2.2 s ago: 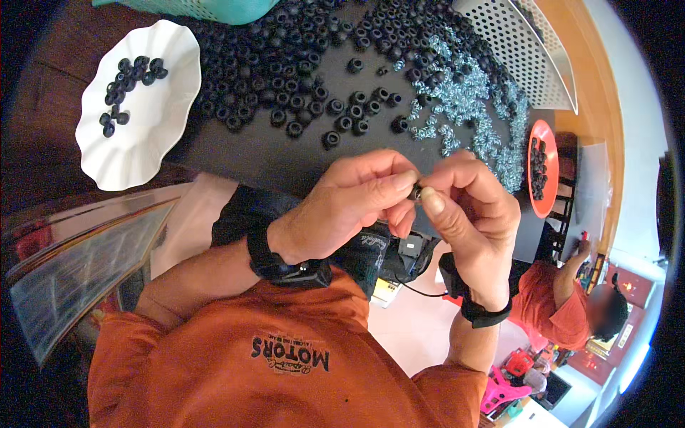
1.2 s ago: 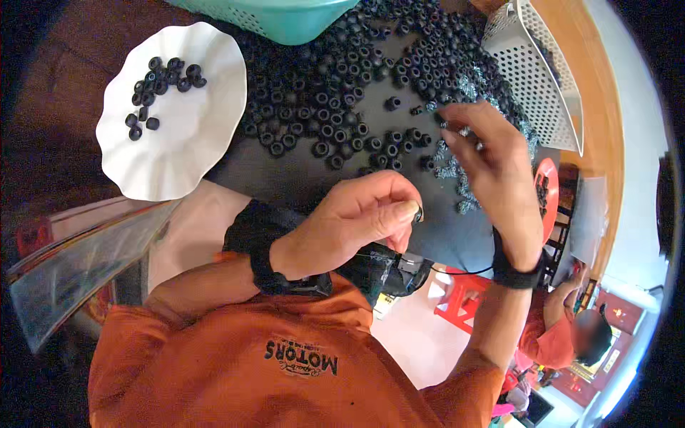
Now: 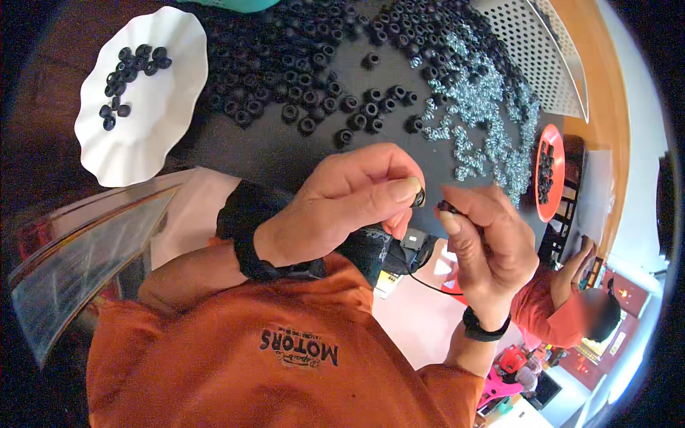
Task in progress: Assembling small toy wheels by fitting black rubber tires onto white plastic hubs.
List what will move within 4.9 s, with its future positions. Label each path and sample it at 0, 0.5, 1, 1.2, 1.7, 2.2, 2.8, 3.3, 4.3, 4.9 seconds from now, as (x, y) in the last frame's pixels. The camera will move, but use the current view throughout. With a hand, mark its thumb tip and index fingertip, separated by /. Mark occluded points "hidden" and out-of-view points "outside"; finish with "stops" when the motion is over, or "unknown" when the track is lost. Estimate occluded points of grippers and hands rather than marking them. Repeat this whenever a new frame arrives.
black ring-shaped wheel piece: (418, 198) (427, 226) (427, 235) (429, 238) (424, 237) (424, 241) (420, 261) (412, 269) (425, 222) (425, 229)
small black hub insert: (445, 208) (446, 241) (434, 246) (434, 245) (438, 251) (429, 250) hidden hidden hidden hidden
left hand: (409, 183)/(417, 196) (420, 214)/(419, 231) (420, 225)/(418, 232) (421, 229)/(418, 233) (421, 228)/(414, 241) (419, 236)/(417, 239) (419, 252)/(409, 254) (416, 262)/(400, 265) (427, 204)/(417, 231) (427, 209)/(421, 225)
right hand: (440, 221)/(452, 202) (433, 252)/(453, 225) (423, 254)/(441, 228) (421, 253)/(440, 224) (429, 257)/(453, 241) (419, 265)/(440, 246) (414, 277)/(428, 216) (406, 282)/(410, 237) (426, 259)/(440, 198) (417, 239)/(434, 225)

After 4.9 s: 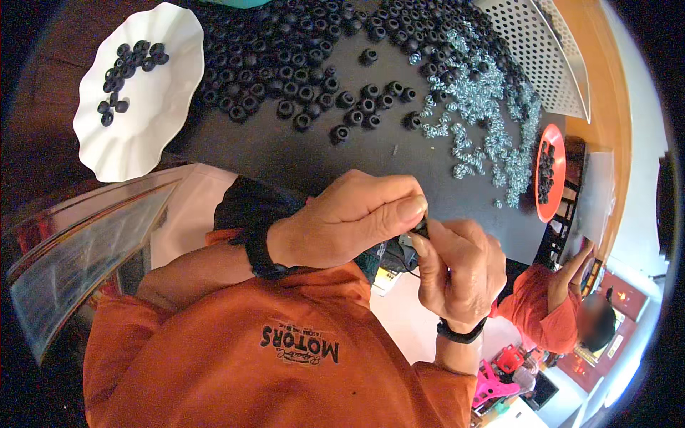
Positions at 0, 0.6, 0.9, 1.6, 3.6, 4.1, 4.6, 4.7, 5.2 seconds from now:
black ring-shaped wheel piece: (421, 227) (421, 232) (407, 231) (417, 231) hidden hidden hidden hidden hidden
left hand: (422, 207)/(417, 223) (425, 204)/(412, 231) (416, 205)/(398, 233) (427, 201)/(418, 231) (390, 180)/(397, 202) (404, 223)/(397, 216) (396, 231)/(390, 218) (400, 232)/(394, 219) (401, 227)/(393, 219)
right hand: (412, 237)/(430, 223) (405, 245)/(421, 211) (390, 244)/(414, 234) (407, 247)/(427, 219) unknown

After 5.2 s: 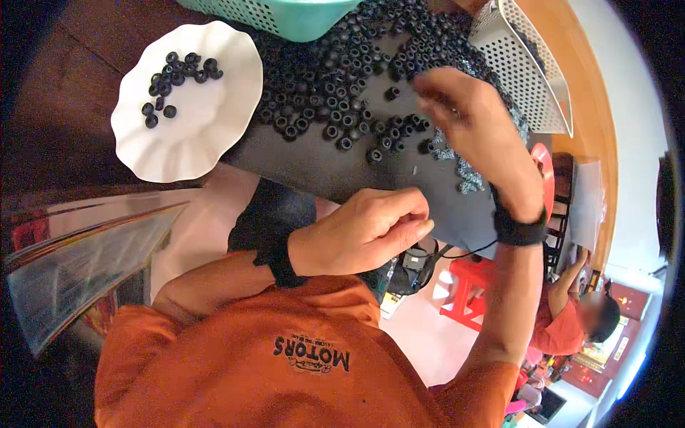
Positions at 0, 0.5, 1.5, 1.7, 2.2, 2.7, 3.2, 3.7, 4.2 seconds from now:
black ring-shaped wheel piece: (392, 93) (394, 99) (421, 216) (424, 222) hidden hidden hidden hidden hidden
left hand: (425, 229)/(417, 224) (426, 223)/(417, 220) (416, 196)/(425, 213) (420, 197)/(425, 213) (442, 221)/(442, 223) (439, 221)/(435, 218) (439, 222)/(432, 216) (437, 217)/(430, 216) (435, 215)/(428, 214)
right hand: (429, 109)/(426, 82) (403, 104)/(409, 94) (416, 230)/(429, 205) (421, 233)/(435, 209) (491, 159)/(488, 144) (485, 159)/(480, 142) (492, 149)/(485, 134) (487, 174)/(485, 161) (478, 169)/(479, 159)

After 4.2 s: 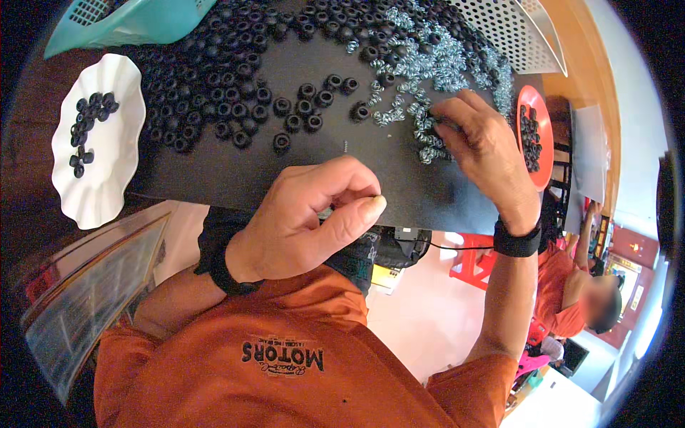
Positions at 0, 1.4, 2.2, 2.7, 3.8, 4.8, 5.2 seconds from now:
left hand: (373, 207)/(369, 204) (368, 207)/(381, 211) (369, 199)/(382, 205) (370, 199)/(385, 203) (340, 199)/(345, 201) (347, 225)/(346, 218) (345, 224)/(345, 217)
right hand: (448, 128)/(447, 114) (369, 234)/(391, 216) (374, 226)/(394, 207) (370, 223)/(394, 205) (358, 69)/(357, 56) (322, 6)/outside (311, 10)/outside

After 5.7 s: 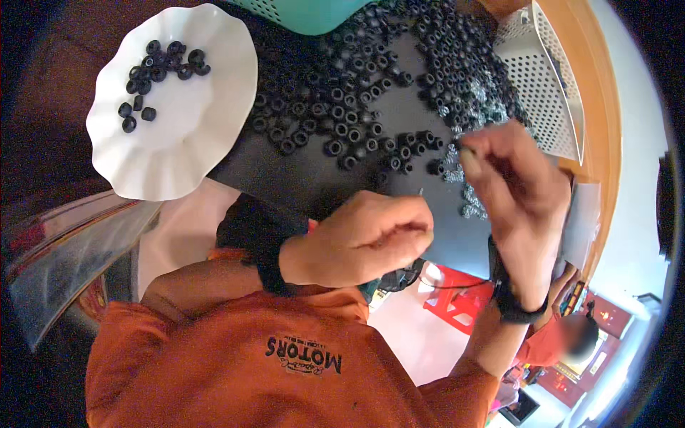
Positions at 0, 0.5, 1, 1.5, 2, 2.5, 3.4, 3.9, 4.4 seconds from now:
black ring-shaped wheel piece: hidden (420, 243) hidden hidden hidden (439, 261) (440, 273) (434, 285) (428, 288)
small black hub insert: (459, 144) (455, 266) (452, 268) (452, 266) (437, 266) (439, 269) (440, 277) hidden hidden
left hand: (421, 243)/(419, 243) (414, 234)/(416, 243) (436, 250)/(438, 255) (434, 248)/(435, 254) (434, 251)/(430, 257) (440, 252)/(430, 260) (439, 266)/(429, 263) (439, 276)/(416, 269) (438, 279)/(417, 273)
right hand: (472, 163)/(474, 152) (449, 271)/(462, 266) (437, 272)/(457, 265) (433, 269)/(462, 262) (417, 270)/(446, 264) (433, 273)/(450, 266) (424, 281)/(450, 276) (420, 292)/(443, 289) (408, 297)/(437, 291)

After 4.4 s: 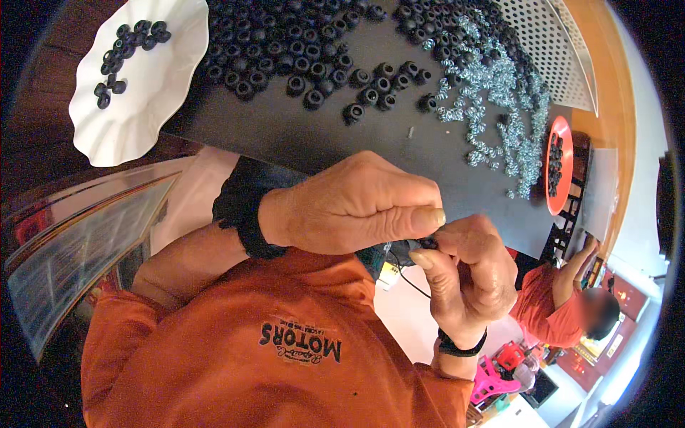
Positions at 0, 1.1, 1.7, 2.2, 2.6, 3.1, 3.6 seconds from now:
black ring-shaped wheel piece: (428, 243) (428, 198) (416, 189) (417, 183) (418, 179) hidden hidden
left hand: (438, 226)/(413, 224) (439, 175)/(429, 210) (426, 152)/(421, 193) (424, 145)/(414, 186) (421, 141)/(413, 189) (430, 161)/(418, 200) (440, 163)/(427, 197)
right hand: (403, 256)/(441, 247) (442, 204)/(427, 168) (430, 182)/(420, 175) (427, 178)/(415, 171) (425, 184)/(418, 173) (436, 186)/(418, 175) (422, 205)/(438, 206)

